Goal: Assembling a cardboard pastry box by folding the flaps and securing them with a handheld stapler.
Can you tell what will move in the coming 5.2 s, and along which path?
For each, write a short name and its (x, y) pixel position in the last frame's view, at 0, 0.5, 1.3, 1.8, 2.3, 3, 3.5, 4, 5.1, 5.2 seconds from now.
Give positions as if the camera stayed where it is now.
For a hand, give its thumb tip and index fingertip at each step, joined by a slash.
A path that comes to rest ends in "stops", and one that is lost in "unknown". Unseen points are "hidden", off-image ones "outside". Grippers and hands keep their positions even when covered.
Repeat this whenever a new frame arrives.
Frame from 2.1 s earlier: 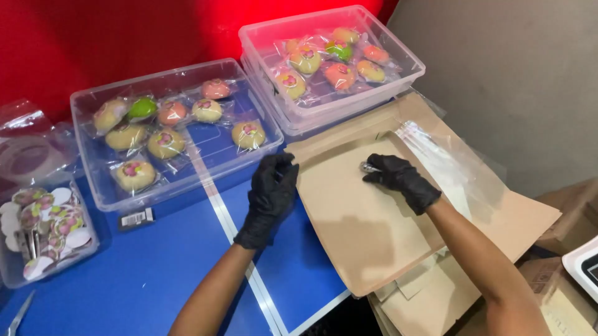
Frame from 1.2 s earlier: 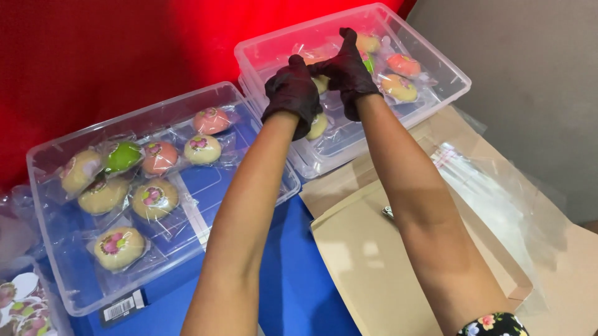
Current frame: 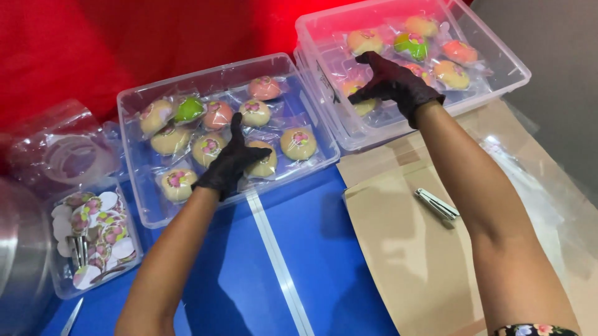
wrapped beige bun: (359, 96) (306, 41) (280, 115) (270, 146) stops
wrapped pink bun: (415, 74) (409, 75) (402, 76) (386, 68) (233, 139) (220, 178) stops
wrapped beige bun: (451, 75) (451, 75) (451, 75) (451, 75) (448, 74) (428, 82) (396, 67) (251, 116) (216, 154) (216, 154)
wrapped green bun: (410, 46) (410, 46) (410, 46) (410, 46) (410, 46) (410, 46) (406, 43) (402, 41) (379, 92) (367, 93)
left hand: (271, 148)/(237, 112) (221, 96)/(216, 82) (300, 125)/(302, 116) (368, 59)/(400, 39) (157, 148)/(199, 137) (242, 114)/(236, 107) (384, 49)/(363, 23) (265, 103)/(255, 87) (348, 113)/(356, 102) (343, 108)/(344, 93)
right hand: (352, 101)/(357, 60) (302, 57)/(331, 6) (399, 90)/(399, 68) (398, 52)/(383, 52) (438, 73)/(453, 65) (424, 71)/(451, 54) (402, 45)/outside (399, 61)/(394, 16) (385, 63)/(375, 51) (378, 71)/(370, 71)

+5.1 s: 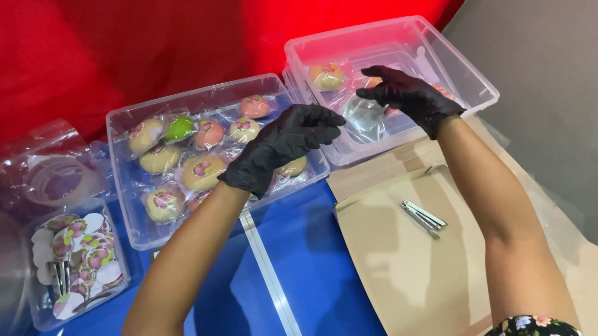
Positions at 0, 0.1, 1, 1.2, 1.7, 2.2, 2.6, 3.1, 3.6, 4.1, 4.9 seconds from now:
metal stapler: (423, 217) (423, 217) (423, 217) (423, 217) (423, 217) (423, 217) (423, 217) (423, 217) (423, 217) (423, 217) (411, 207)
folded cardboard box tray: (428, 257) (428, 257) (428, 257) (428, 257) (428, 257) (428, 257) (428, 257) (428, 257) (428, 257) (428, 257) (415, 257)
wrapped green bun: (364, 112) (353, 112) (197, 154) (203, 167) (204, 158) (206, 149) stops
wrapped beige bun: (370, 83) (370, 83) (376, 91) (374, 86) (245, 131) (268, 138) stops
wrapped beige bun: (326, 77) (326, 77) (326, 77) (326, 77) (326, 77) (326, 77) (339, 71) (301, 74) (240, 79) (222, 117) (214, 120)
wrapped pink bun: (443, 93) (443, 93) (443, 93) (443, 93) (443, 93) (443, 93) (429, 85) (432, 77) (329, 77) (254, 105) (264, 113)
left hand: (337, 132)/(343, 121) (331, 127)/(332, 113) (208, 122)/(196, 105) (214, 135)/(206, 120) (242, 157)/(224, 126) (304, 95)/(306, 74) (336, 86)/(343, 58) (359, 85)/(364, 75) (253, 91)/(230, 64) (236, 131)/(215, 105) (359, 257)/(348, 247)
right hand: (369, 85)/(359, 74) (362, 92)/(354, 92) (396, 102)/(361, 75) (384, 99)/(368, 74) (256, 138)/(252, 95) (404, 86)/(400, 67) (440, 112)/(422, 76) (435, 99)/(429, 55) (328, 106)/(311, 37) (255, 132)/(245, 100) (415, 225)/(416, 200)

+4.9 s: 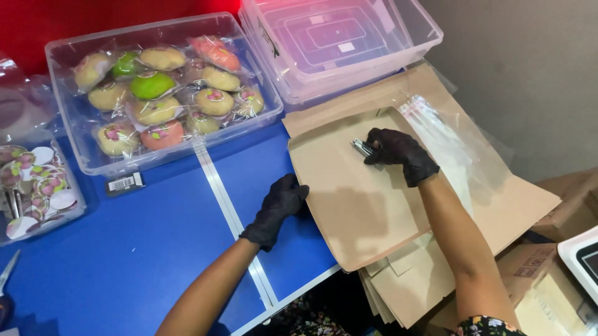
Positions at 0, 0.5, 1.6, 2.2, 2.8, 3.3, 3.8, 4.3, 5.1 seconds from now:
metal stapler: (364, 148) (344, 168) (295, 158) (344, 149) (360, 137) (354, 152) (360, 166) (325, 173) (257, 206)
folded cardboard box tray: (360, 187) (297, 199) (361, 28) stops
flat cardboard box blank: (322, 116) (322, 116) (322, 116) (373, 189) (382, 189) (325, 213) (279, 265) (250, 273) (236, 290)
left hand: (310, 190)/(303, 184) (204, 177)/(211, 169) (281, 29)/(271, 3) (327, 164)/(321, 168) (349, 158)/(340, 152) (237, 188)/(227, 183) (117, 255)/(120, 247) (101, 270)/(63, 253) (228, 211)/(212, 188)
right hand: (366, 164)/(369, 144) (349, 172)/(336, 161) (300, 172)/(293, 151) (338, 163)/(346, 147) (356, 150)/(362, 129) (351, 162)/(355, 141) (362, 177)/(364, 158) (320, 179)/(325, 161) (255, 207)/(260, 189)

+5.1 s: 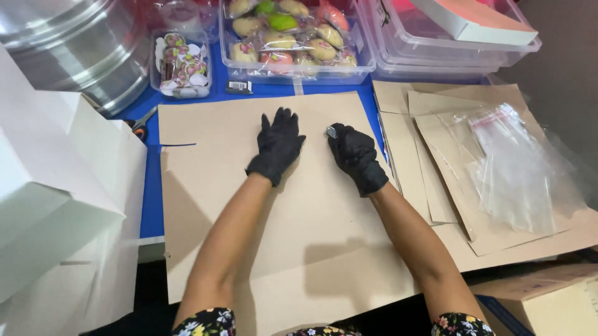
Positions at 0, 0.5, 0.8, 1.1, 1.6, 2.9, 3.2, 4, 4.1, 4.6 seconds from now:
metal stapler: (333, 133) (309, 104) (306, 105) (307, 105) (309, 107) (305, 95) (302, 98) (410, 110) (417, 121) (417, 121)
left hand: (303, 137)/(296, 116) (306, 142)/(296, 118) (306, 142)/(297, 118) (306, 143)/(297, 118) (307, 141)/(297, 117) (287, 116)/(281, 94) (288, 118)/(286, 99) (283, 119)/(282, 105) (279, 116)/(280, 104) (279, 115)/(280, 104)
right hand: (326, 141)/(333, 129) (312, 112)/(306, 98) (311, 114)/(304, 104) (310, 115)/(307, 108) (311, 114)/(307, 104) (310, 108)/(307, 97) (305, 108)/(304, 96) (403, 115)/(406, 96) (382, 117)/(386, 94) (299, 128)/(302, 108)

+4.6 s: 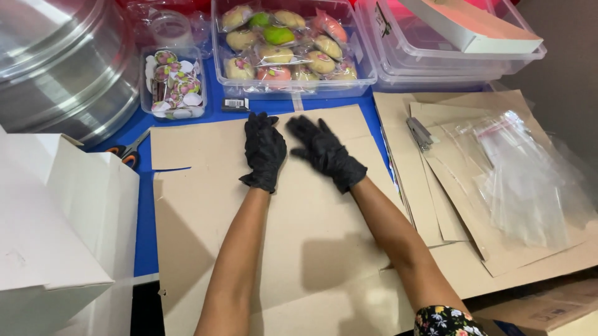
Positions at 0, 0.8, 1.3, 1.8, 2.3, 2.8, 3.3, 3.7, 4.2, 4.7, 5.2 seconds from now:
metal stapler: (419, 133) (399, 120) (311, 125) (305, 119) (307, 125) (342, 104) (338, 109) (333, 109) (313, 127) (310, 130) (327, 117)
left hand: (275, 130)/(276, 119) (295, 136)/(289, 123) (308, 157)/(294, 122) (307, 157)/(294, 123) (308, 158)/(295, 124) (313, 151)/(300, 121) (309, 142)/(302, 121) (308, 142)/(300, 119) (315, 153)/(283, 110) (314, 155)/(284, 111) (302, 141)/(287, 108)
right hand: (297, 145)/(299, 122) (389, 127)/(395, 114) (313, 128)/(311, 114) (310, 126)/(309, 112) (302, 121)/(302, 109) (336, 101)/(341, 95) (328, 106)/(336, 99) (321, 110)/(330, 99) (313, 131)/(310, 118) (315, 136)/(310, 123) (320, 106)/(325, 105)

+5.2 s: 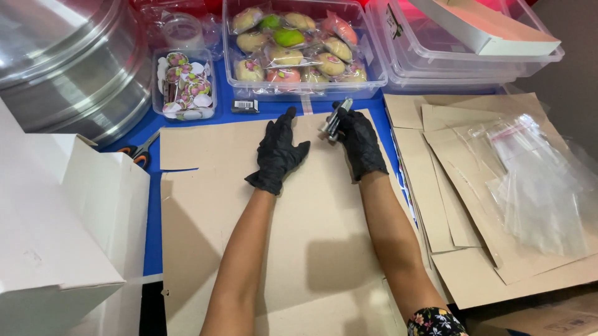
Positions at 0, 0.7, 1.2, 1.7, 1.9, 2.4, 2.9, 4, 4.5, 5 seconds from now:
metal stapler: (336, 120) (323, 132) (323, 118) (321, 127) (315, 127) (334, 116) (325, 120) (315, 126) (325, 117) (317, 122)
small black staple box with barcode: (245, 105) (245, 105) (245, 105) (245, 105) (245, 105) (229, 104) stops
left hand: (310, 143)/(295, 110) (303, 142)/(299, 118) (303, 141)/(299, 119) (303, 142)/(299, 120) (303, 141)/(300, 120) (293, 134)/(276, 107) (294, 145)/(295, 122) (291, 136)/(289, 115) (293, 139)/(292, 120) (294, 140)/(292, 121)
right hand: (329, 108)/(334, 108) (326, 134)/(328, 121) (320, 128)/(326, 116) (320, 129)/(322, 115) (316, 129)/(317, 117) (328, 122)/(335, 110) (322, 127)/(323, 115) (317, 127)/(318, 114) (318, 126)/(319, 114) (317, 129)/(319, 123)

